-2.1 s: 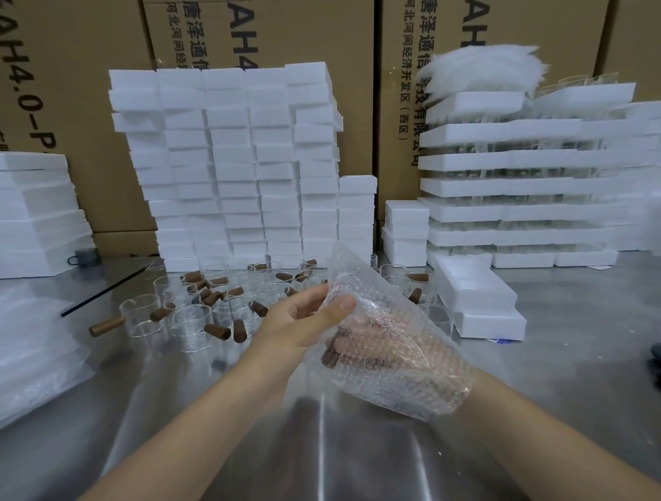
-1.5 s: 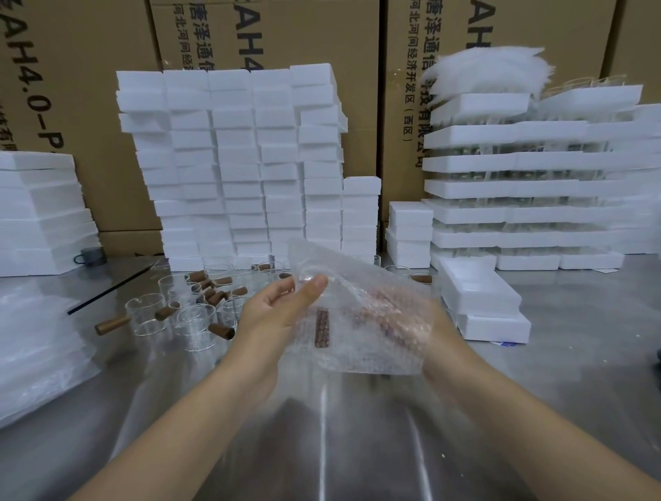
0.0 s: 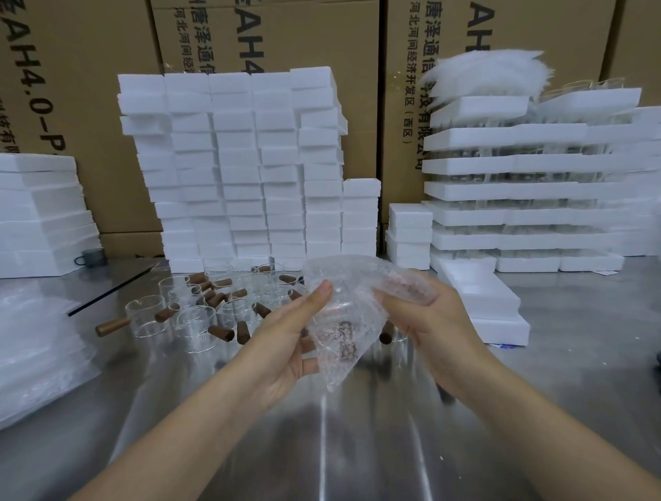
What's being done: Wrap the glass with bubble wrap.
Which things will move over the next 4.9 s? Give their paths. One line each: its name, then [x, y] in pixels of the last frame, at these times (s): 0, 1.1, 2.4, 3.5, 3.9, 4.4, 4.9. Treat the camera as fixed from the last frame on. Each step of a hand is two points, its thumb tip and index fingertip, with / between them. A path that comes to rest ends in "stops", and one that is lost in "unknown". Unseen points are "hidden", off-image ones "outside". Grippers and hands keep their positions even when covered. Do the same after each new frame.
glass cup with wooden handle: [341, 313] [354, 327] [335, 305] [324, 297] [327, 295] [341, 293] [339, 295]
bubble wrap bag: [353, 308] [354, 331] [333, 303] [323, 292] [326, 289] [340, 288] [338, 288]
left hand: [335, 286]/[347, 293] [355, 296]/[362, 309] [328, 279]/[337, 292] [342, 298]/[333, 294] [345, 302]/[332, 286] [330, 283]/[352, 293] [355, 320]/[354, 300]
right hand: [374, 295]/[374, 281] [374, 315]/[367, 312] [363, 309]/[375, 298] [363, 304]/[359, 298] [359, 308]/[355, 309] [345, 324]/[347, 316] [350, 326]/[351, 320]

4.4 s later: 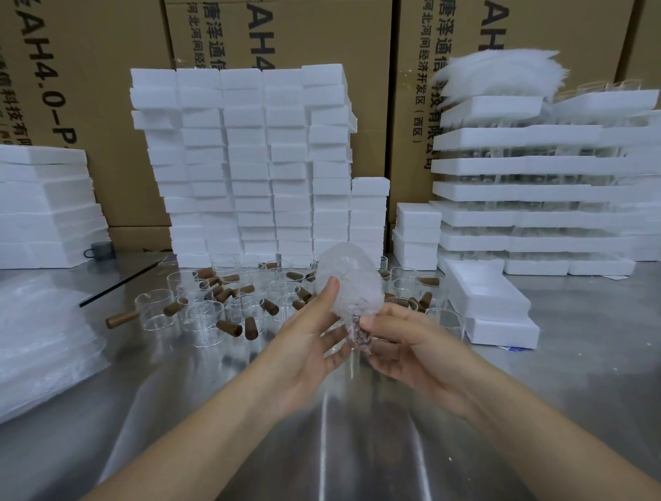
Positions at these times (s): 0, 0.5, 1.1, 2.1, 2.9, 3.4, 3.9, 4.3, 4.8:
glass cup with wooden handle: [351, 291] [350, 293] [384, 334] [368, 326] [354, 301] [358, 298] [366, 306] [364, 315] [348, 309]
bubble wrap bag: [350, 286] [349, 287] [385, 332] [368, 324] [355, 295] [359, 294] [367, 304] [365, 314] [348, 305]
left hand: [341, 281]/[362, 291] [365, 319]/[364, 298] [385, 368]/[386, 336] [377, 345]/[377, 330] [359, 329]/[347, 288] [361, 327]/[345, 286] [364, 331]/[353, 272] [362, 339]/[353, 265] [361, 331]/[333, 289]
right hand: [355, 322]/[357, 315] [360, 324]/[361, 319] [387, 298]/[369, 289] [384, 304]/[377, 300] [377, 315]/[361, 312] [363, 314]/[381, 263] [369, 330]/[361, 266] [372, 336]/[357, 277] [382, 302]/[386, 260]

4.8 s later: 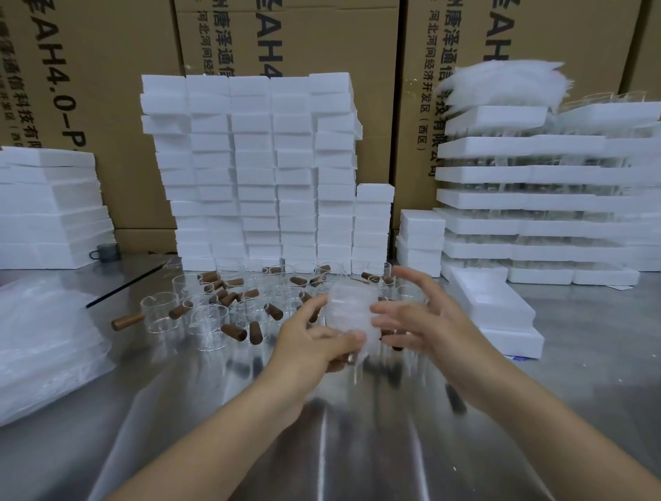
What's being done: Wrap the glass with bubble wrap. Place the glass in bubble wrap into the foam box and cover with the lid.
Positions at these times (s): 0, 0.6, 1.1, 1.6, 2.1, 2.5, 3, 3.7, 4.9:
glass cup with wooden handle: [353, 315] [326, 281] [271, 249] [343, 289] [372, 289] [376, 307] [374, 334] [338, 365] [350, 372]
bubble wrap bag: [353, 312] [323, 277] [268, 245] [340, 284] [371, 285] [371, 305] [366, 334] [326, 366] [343, 371]
white foam box base: [494, 297] [480, 283] [359, 348] [362, 404] stops
left hand: [365, 338]/[338, 295] [340, 298]/[336, 282] [290, 261]/[280, 249] [360, 312]/[325, 263] [362, 312]/[348, 273] [330, 301]/[341, 317] [327, 326]/[333, 326] [324, 324]/[308, 349] [341, 344]/[336, 324]
right hand: [388, 309]/[392, 267] [477, 301]/[483, 299] [397, 324]/[432, 347] [378, 308]/[383, 301] [377, 313]/[382, 288] [394, 325]/[387, 300] [399, 336]/[379, 324] [363, 368]/[339, 361] [469, 298]/[464, 292]

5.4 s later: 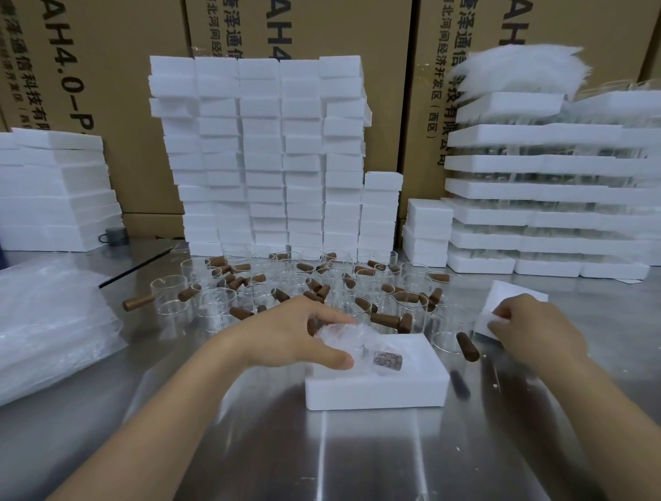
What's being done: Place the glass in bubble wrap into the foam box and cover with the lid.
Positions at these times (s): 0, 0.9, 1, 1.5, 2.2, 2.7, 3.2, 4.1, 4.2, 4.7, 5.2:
white foam box base: [377, 376] [377, 376] [377, 376] [377, 376] [377, 376] [377, 376] [377, 376] [385, 281] [381, 273] [450, 122] hidden
white foam lid: [510, 310] [390, 264] [381, 280] [385, 314] [393, 335] [388, 341] [388, 333] [376, 212] [374, 210] [450, 4] hidden
left hand: [354, 360]/[361, 319] [344, 293]/[299, 207] [337, 309]/[314, 217] [332, 352]/[337, 292] [343, 365]/[345, 305] [335, 375]/[342, 308] [337, 383]/[344, 310] [330, 335]/[340, 285] [328, 334]/[343, 285] [325, 274]/[316, 252] unknown
right hand: [505, 323]/[498, 325] [442, 259]/[436, 263] [429, 274]/[428, 277] [421, 295]/[429, 307] [420, 298]/[431, 323] [411, 302]/[425, 335] [413, 299]/[430, 331] [419, 316]/[403, 270] [422, 319]/[402, 269] [481, 152]/[504, 137] unknown

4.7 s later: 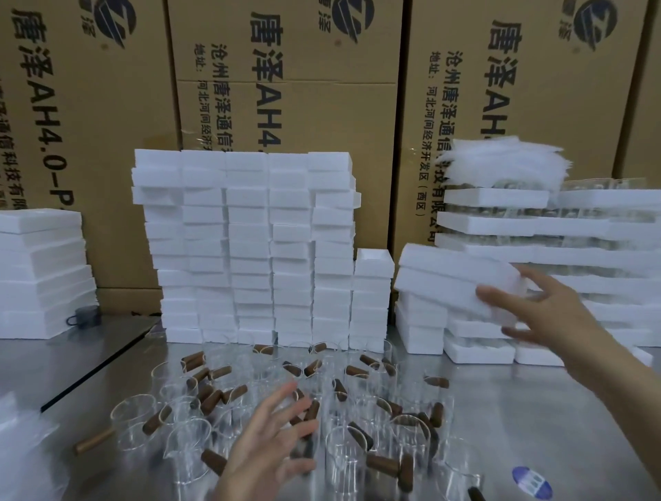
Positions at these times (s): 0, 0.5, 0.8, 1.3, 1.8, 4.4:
white foam box base: [450, 291] hidden hidden hidden [425, 287] [425, 287]
white foam lid: [456, 268] hidden hidden hidden [425, 265] [425, 265]

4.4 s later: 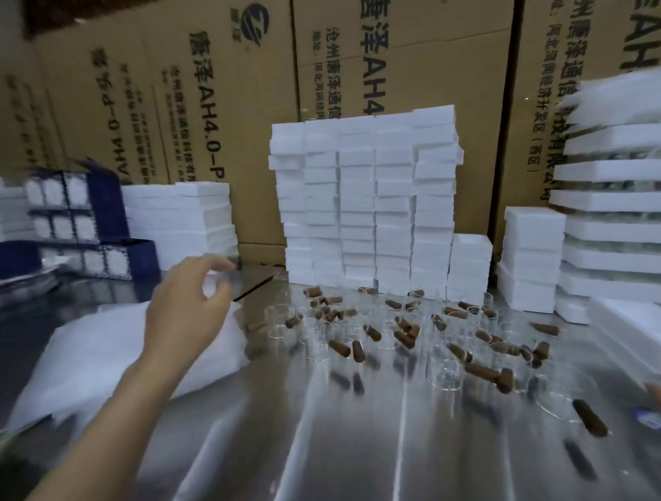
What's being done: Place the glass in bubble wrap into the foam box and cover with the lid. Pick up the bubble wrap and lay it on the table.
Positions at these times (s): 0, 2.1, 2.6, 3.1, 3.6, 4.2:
white foam box with lid: hidden hidden [647, 364] [656, 375] stops
bubble wrap bag: [124, 351] hidden [444, 462] stops
glass cup with wooden handle: hidden hidden [451, 370] [451, 370] [445, 368] [500, 345]

